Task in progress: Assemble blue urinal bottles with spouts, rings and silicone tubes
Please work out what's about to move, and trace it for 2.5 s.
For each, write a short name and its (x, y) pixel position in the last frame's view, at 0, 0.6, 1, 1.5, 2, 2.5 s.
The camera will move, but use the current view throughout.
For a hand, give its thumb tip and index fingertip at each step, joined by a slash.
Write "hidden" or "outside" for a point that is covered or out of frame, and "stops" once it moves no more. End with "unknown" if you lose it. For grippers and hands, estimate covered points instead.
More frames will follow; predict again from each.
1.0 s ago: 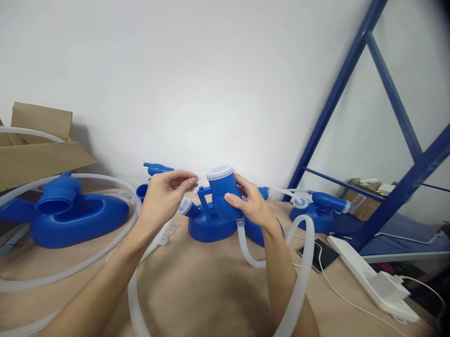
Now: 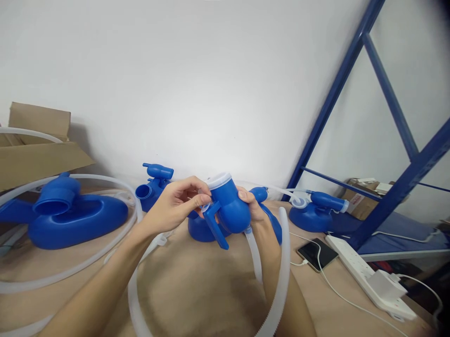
blue spout cup with white lid: (229, 204) (230, 198) (227, 190) (231, 191) stops
translucent silicone tube: (283, 276) (297, 277) (307, 283) (298, 284) (301, 284) (305, 282)
left hand: (215, 194)/(207, 198) (209, 186)/(207, 183) (208, 182)/(203, 180) (208, 191)/(208, 191) (212, 194)/(214, 197) (212, 199)/(217, 205)
right hand: (234, 190)/(211, 192) (238, 188)/(226, 164) (213, 198)/(226, 157) (200, 208)/(232, 154) (209, 210)/(232, 154) (215, 209)/(233, 148)

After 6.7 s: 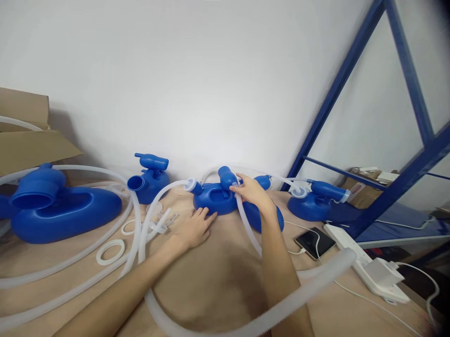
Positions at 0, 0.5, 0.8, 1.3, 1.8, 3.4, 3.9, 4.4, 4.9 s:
blue urinal bottle: (215, 200) (217, 197) (218, 197) (225, 189) stops
translucent silicone tube: (267, 321) (233, 306) (239, 317) (267, 271) (273, 249) (298, 247) stops
blue urinal bottle: (150, 187) (150, 187) (150, 187) (150, 187) (150, 187) (194, 234) (206, 234) (202, 232) (202, 235)
blue spout cup: (153, 162) (153, 162) (153, 162) (153, 162) (153, 162) (222, 199) (210, 201) (207, 202) (211, 205)
left hand: (208, 228)/(216, 213) (178, 196)/(168, 187) (178, 188)/(178, 188) (200, 198)/(194, 189) (192, 193)/(189, 194) (179, 197)/(184, 182) (179, 218)/(184, 195) (149, 226)/(157, 223) (150, 224)/(152, 224)
right hand: (231, 187)/(232, 177) (237, 177)/(236, 176) (235, 182)/(237, 176) unknown

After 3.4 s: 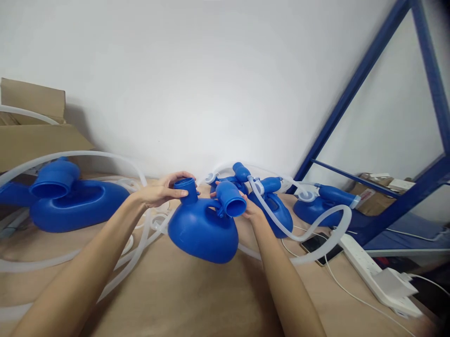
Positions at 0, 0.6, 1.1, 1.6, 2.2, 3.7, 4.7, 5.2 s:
blue urinal bottle: (203, 232) (213, 232) (210, 230) (208, 233) (210, 232) (203, 234) (209, 238) (207, 242)
blue spout cup: (231, 198) (218, 200) (215, 201) (219, 204) (218, 204) (221, 203) (209, 210) (201, 223)
white ring: hidden hidden hidden (160, 209) (180, 196) (179, 206) (172, 205) (172, 205)
left hand: (190, 195)/(193, 180) (187, 215)/(191, 193) (157, 221)/(164, 218) (158, 219)/(159, 220) (183, 200)/(169, 199) (192, 211)/(195, 202) (138, 213)/(136, 216) (133, 228)/(138, 225)
right hand: (242, 193)/(216, 184) (223, 195)/(221, 184) (224, 197)/(220, 188) (227, 201)/(223, 186) (227, 201)/(219, 191) unknown

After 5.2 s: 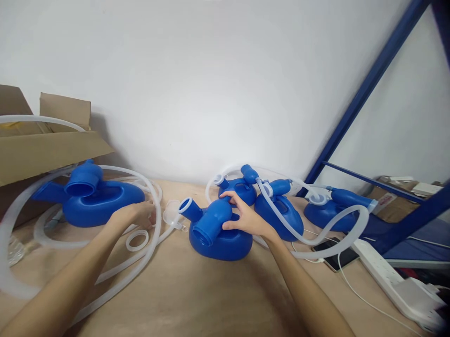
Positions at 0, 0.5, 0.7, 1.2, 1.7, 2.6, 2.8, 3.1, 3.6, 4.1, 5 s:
blue urinal bottle: (224, 240) (224, 240) (224, 240) (224, 240) (224, 240) (221, 245) (227, 245) (232, 239) (234, 239) (239, 238) (238, 241)
blue spout cup: (212, 223) (226, 197) (226, 194) (227, 198) (227, 205) (213, 200) (215, 212) (222, 207) (224, 209) (232, 207) (229, 214)
white ring: (185, 205) (185, 205) hidden hidden hidden (188, 196) (193, 197) (200, 198) (200, 201) (205, 202) hidden
white ring: (152, 220) (167, 189) (200, 192) (206, 197) (213, 207) (209, 223) (210, 227) (219, 219) (221, 222) (233, 220) (227, 227)
translucent silicone tube: (120, 268) (120, 268) (120, 268) (120, 268) (120, 268) (120, 268) (120, 268) (123, 265) (76, 266) (72, 240) (109, 217)
left hand: (147, 225)/(152, 223) (164, 196)/(159, 199) (203, 201)/(202, 184) (209, 208)/(208, 183) (212, 220)/(220, 194) (204, 220)/(211, 217) (206, 230)/(216, 203) (178, 217)/(173, 216) (181, 218)/(184, 208) (180, 194)/(177, 179) (200, 199)/(200, 200)
right hand: (218, 228)/(219, 198) (231, 197)/(238, 184) (230, 191)/(241, 183) (226, 198)/(243, 189) (229, 192)/(237, 200) (215, 232)/(207, 203) (220, 233)/(210, 208) (225, 227)/(219, 212) (229, 232)/(219, 211) (237, 226)/(228, 215) (236, 229)/(227, 218)

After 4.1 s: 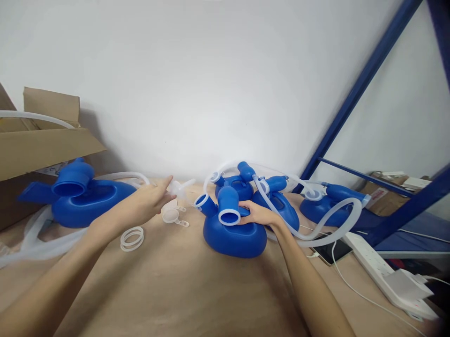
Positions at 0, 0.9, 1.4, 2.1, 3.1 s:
blue spout cup: (229, 204) (225, 211) (226, 213) (226, 213) (242, 221)
white ring: (229, 217) (223, 224) (220, 229) (216, 227) (240, 237)
translucent silicone tube: (56, 243) (101, 216) (122, 215) (127, 210) (129, 196)
left hand: (175, 192)/(171, 177) (196, 197)/(196, 197) (204, 207)/(202, 196) (201, 201)/(198, 205) (207, 212)/(215, 211)
right hand: (233, 224)/(224, 212) (232, 226)/(223, 215) (231, 229)/(226, 208) (241, 214)/(227, 189) (258, 216)/(233, 203)

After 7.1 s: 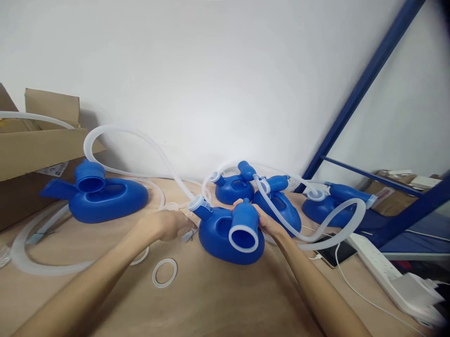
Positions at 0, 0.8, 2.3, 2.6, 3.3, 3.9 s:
blue urinal bottle: (228, 239) (230, 250) (235, 263) stops
blue spout cup: (244, 226) (235, 251) (299, 295) (285, 256) (265, 200) (269, 212)
white ring: (243, 239) (231, 282) (359, 332) (335, 274) (303, 198) (316, 217)
translucent silicone tube: (123, 130) (130, 135) (162, 125) (164, 123) (154, 123) (155, 126)
left hand: (173, 239)/(196, 235) (177, 202)/(183, 199) (230, 249)/(241, 245) (230, 238)/(237, 233) (213, 206)/(216, 202) (222, 219)/(218, 227)
right hand: (260, 220)/(233, 209) (254, 252)/(219, 224) (271, 260)/(244, 272) unknown

